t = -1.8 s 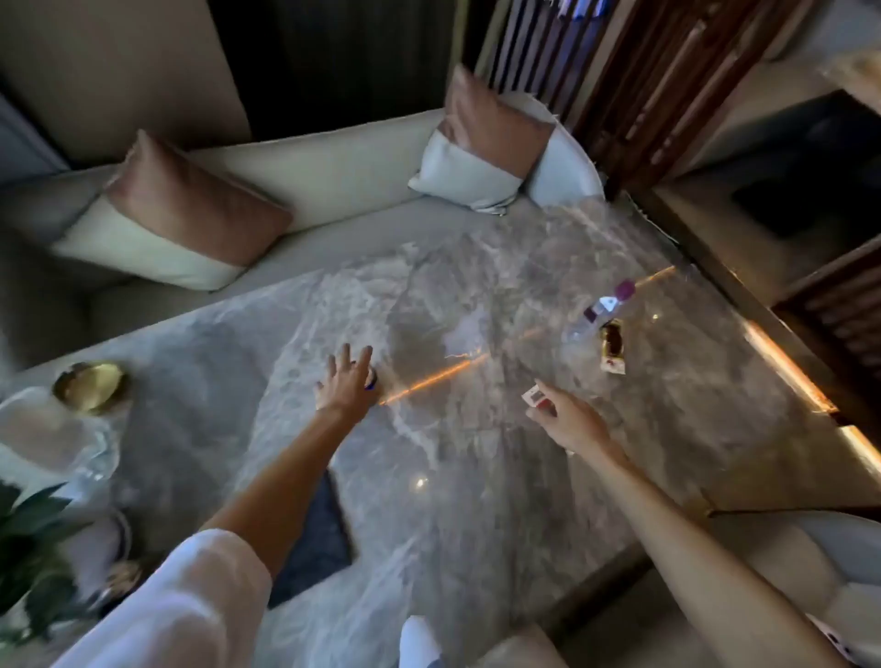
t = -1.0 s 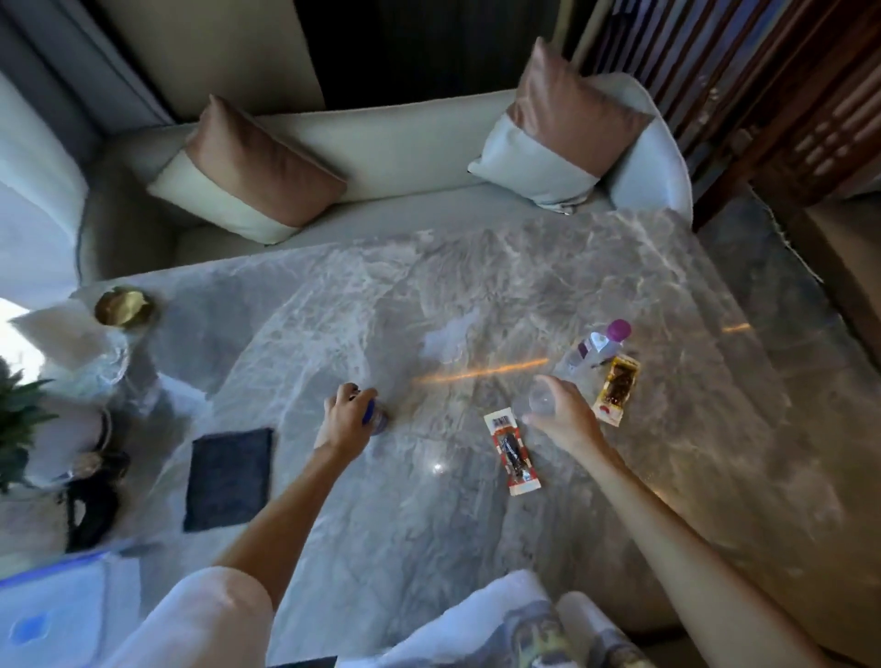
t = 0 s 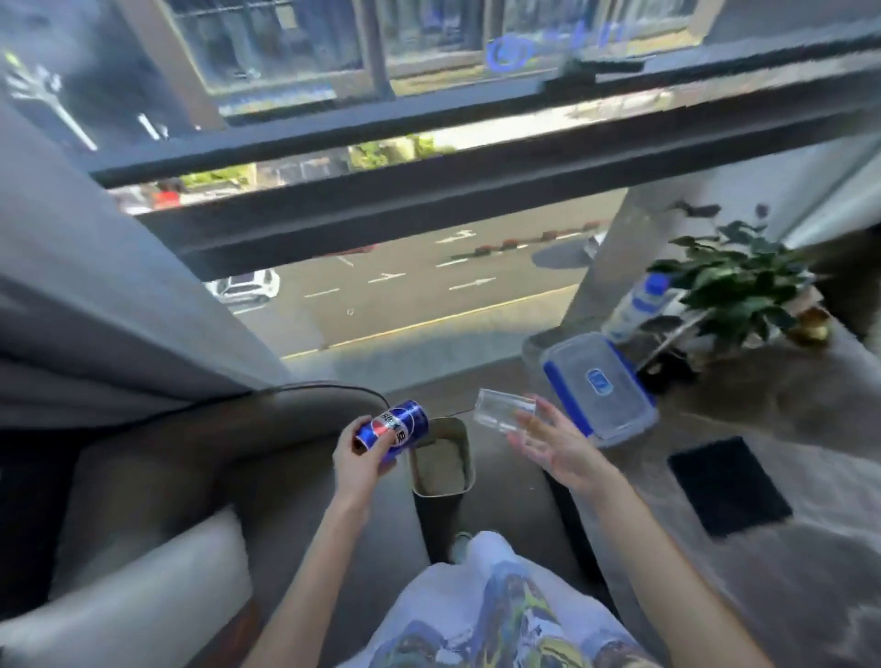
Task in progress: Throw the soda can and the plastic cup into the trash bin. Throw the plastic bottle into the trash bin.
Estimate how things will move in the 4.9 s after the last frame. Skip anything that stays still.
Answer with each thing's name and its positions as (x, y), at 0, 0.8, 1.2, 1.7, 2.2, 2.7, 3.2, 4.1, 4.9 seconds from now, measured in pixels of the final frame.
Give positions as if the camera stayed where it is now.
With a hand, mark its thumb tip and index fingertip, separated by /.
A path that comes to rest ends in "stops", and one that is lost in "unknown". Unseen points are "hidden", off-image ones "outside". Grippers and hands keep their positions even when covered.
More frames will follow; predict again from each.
blue soda can: (392, 428) (428, 460) (435, 460) (434, 472) stops
clear plastic cup: (504, 410) (453, 432) (449, 447) hidden hidden hidden hidden hidden hidden
left hand: (391, 439)/(374, 421) (412, 446)/(421, 460) (438, 459)/(419, 449) (434, 469)/(426, 448) (443, 456)/(433, 435) (562, 458)/(550, 431) outside outside outside
right hand: (521, 421)/(524, 400) (455, 426)/(466, 437) (450, 459)/(456, 441) (452, 467)/(445, 445) (447, 459)/(453, 433) (582, 466)/(589, 446) outside outside outside

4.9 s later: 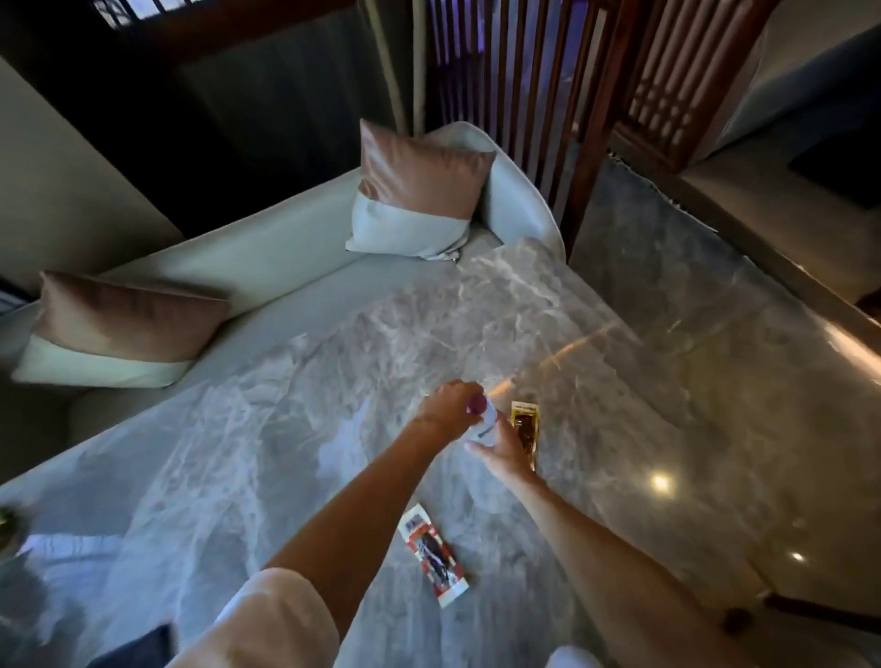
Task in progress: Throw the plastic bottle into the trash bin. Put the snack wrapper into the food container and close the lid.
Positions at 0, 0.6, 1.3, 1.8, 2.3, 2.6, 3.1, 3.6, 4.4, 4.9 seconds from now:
clear plastic bottle with purple cap: (482, 420) outside hidden outside outside outside hidden hidden hidden hidden
left hand: (477, 417)/(477, 399) outside unknown
right hand: (469, 445)/(481, 414) (151, 657)/(157, 606) unknown

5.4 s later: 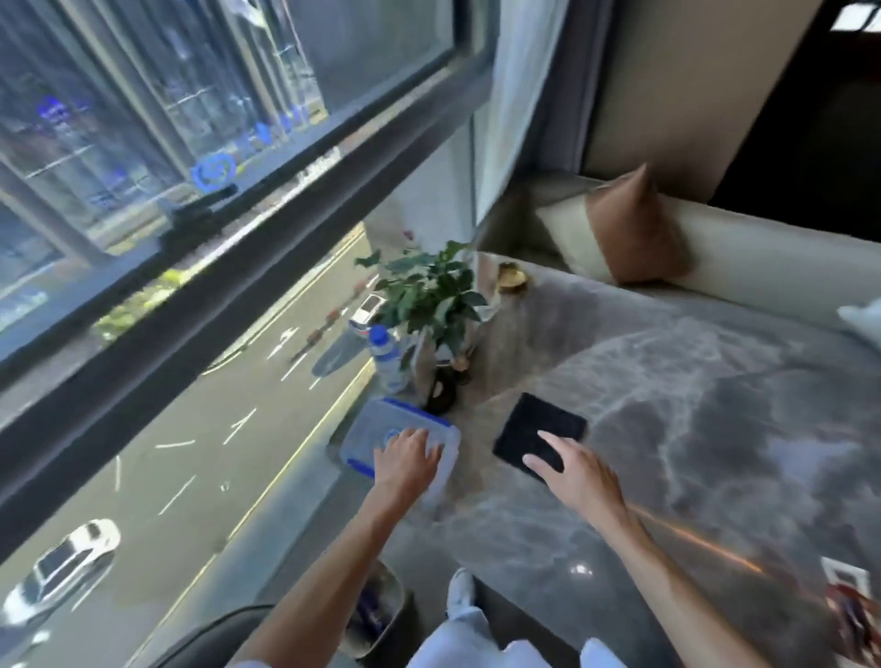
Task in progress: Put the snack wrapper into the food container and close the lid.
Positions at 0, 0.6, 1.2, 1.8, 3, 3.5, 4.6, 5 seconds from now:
clear food container with blue clips: (399, 448) (401, 450) (533, 530) (673, 631) (681, 643) (694, 635) (631, 572) (634, 561)
clear container lid with blue label: (396, 441) (399, 443) (535, 521) (679, 623) (689, 637) (817, 666) (744, 634) (745, 627)
left hand: (436, 443)/(427, 442) (351, 439)/(346, 440) (481, 492)/(479, 486) (657, 566)/(647, 528) (625, 617)/(626, 597) (673, 624)/(653, 601) (589, 579)/(582, 578) (527, 459)/(524, 464)
right hand: (527, 456)/(540, 429) (427, 435)/(451, 421) (590, 541)/(604, 530) outside (753, 658)/(743, 653) outside (773, 664)/(786, 630) (689, 501)/(684, 491)

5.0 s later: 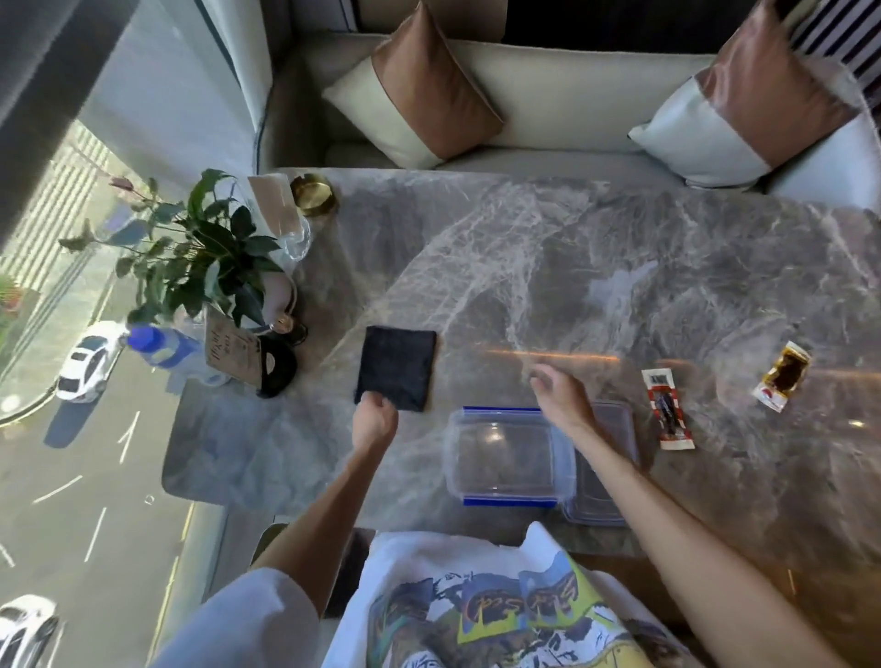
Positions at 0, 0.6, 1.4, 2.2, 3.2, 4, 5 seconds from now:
red snack wrapper: (668, 409) (668, 409) (668, 409) (675, 412) (783, 374) (823, 391) (767, 411)
yellow snack wrapper: (783, 376) (783, 376) (783, 376) (783, 376) (783, 376) (823, 399) (767, 408)
left hand: (382, 405)/(384, 408) (368, 374)/(357, 373) (393, 384)/(374, 363) (675, 399)/(684, 392) (787, 387)/(758, 377) (815, 403)/(789, 387) (737, 405)/(732, 392)
right hand: (534, 381)/(530, 371) (413, 385)/(428, 371) (505, 383)/(505, 371) (688, 428)/(690, 432) (794, 352)/(787, 344) (850, 385)/(860, 371) (798, 428)/(788, 419)

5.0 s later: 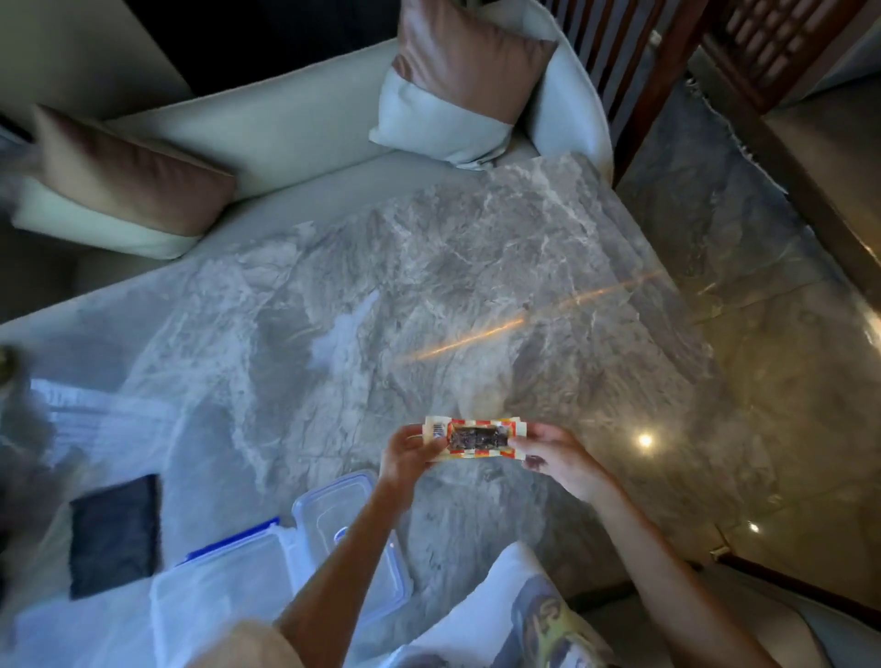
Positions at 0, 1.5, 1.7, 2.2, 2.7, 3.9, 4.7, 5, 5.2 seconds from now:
clear container lid with blue label: (351, 545) (351, 545) (351, 545) (351, 545) (351, 545) (360, 507) (239, 592) (234, 596) (233, 597)
red snack wrapper: (475, 438) (238, 586) (243, 584) (252, 577) (251, 574) (260, 575) stops
yellow snack wrapper: (479, 431) (231, 585) (234, 585) (234, 579) (230, 593) (258, 594) hidden hidden hidden
left hand: (443, 444)/(435, 432) (193, 629)/(211, 606) (195, 621)/(204, 607) (190, 620)/(211, 610) (186, 621)/(204, 602) (309, 485)/(310, 446) (160, 642)/(150, 631) (160, 641)/(148, 615) (153, 649)/(146, 614)
right hand: (507, 444)/(501, 436) (242, 616)/(251, 581) (243, 614)/(248, 587) (263, 606)/(278, 589) (254, 607)/(270, 591) (373, 593)/(388, 568) (283, 603)/(296, 576) (271, 607)/(283, 581) (271, 606)/(283, 580)

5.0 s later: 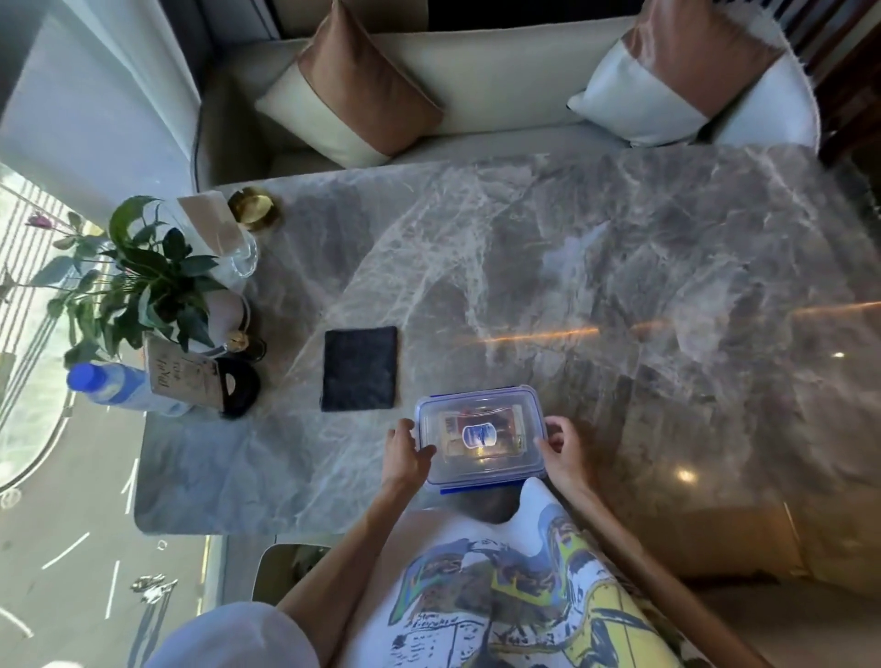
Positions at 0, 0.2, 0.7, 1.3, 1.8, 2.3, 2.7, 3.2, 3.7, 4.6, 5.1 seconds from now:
clear food container with blue clips: (480, 442) (480, 442) (479, 446) (480, 440) (486, 439) (483, 435) (480, 432) (478, 435) (445, 476) (259, 629) (265, 508)
clear container lid with blue label: (480, 435) (479, 436) (479, 435) (479, 434) (482, 434) (479, 431) (477, 428) (479, 433) (442, 484) outside (232, 535)
red snack wrapper: (482, 431) (482, 431) (482, 431) (482, 431) (482, 431) (482, 431) (482, 431) (479, 431) (441, 473) (248, 637) (257, 508)
left hand: (432, 448)/(415, 429) (426, 452)/(412, 427) (477, 411)/(471, 393) (466, 418)/(474, 382) (465, 503)/(467, 427) (464, 491)/(469, 426) (454, 441)/(432, 399) (440, 450)/(432, 449) (416, 527)/(409, 524) outside (174, 591)/(177, 579)
right hand: (538, 442)/(543, 427) (536, 442)/(543, 426) (510, 451)/(498, 400) (506, 454)/(514, 393) (510, 454)/(535, 448) (518, 483)/(527, 411) (517, 458)/(529, 404) (531, 442)/(534, 421) (489, 457)/(480, 427) (269, 625)/(262, 586) (296, 527)/(311, 484)

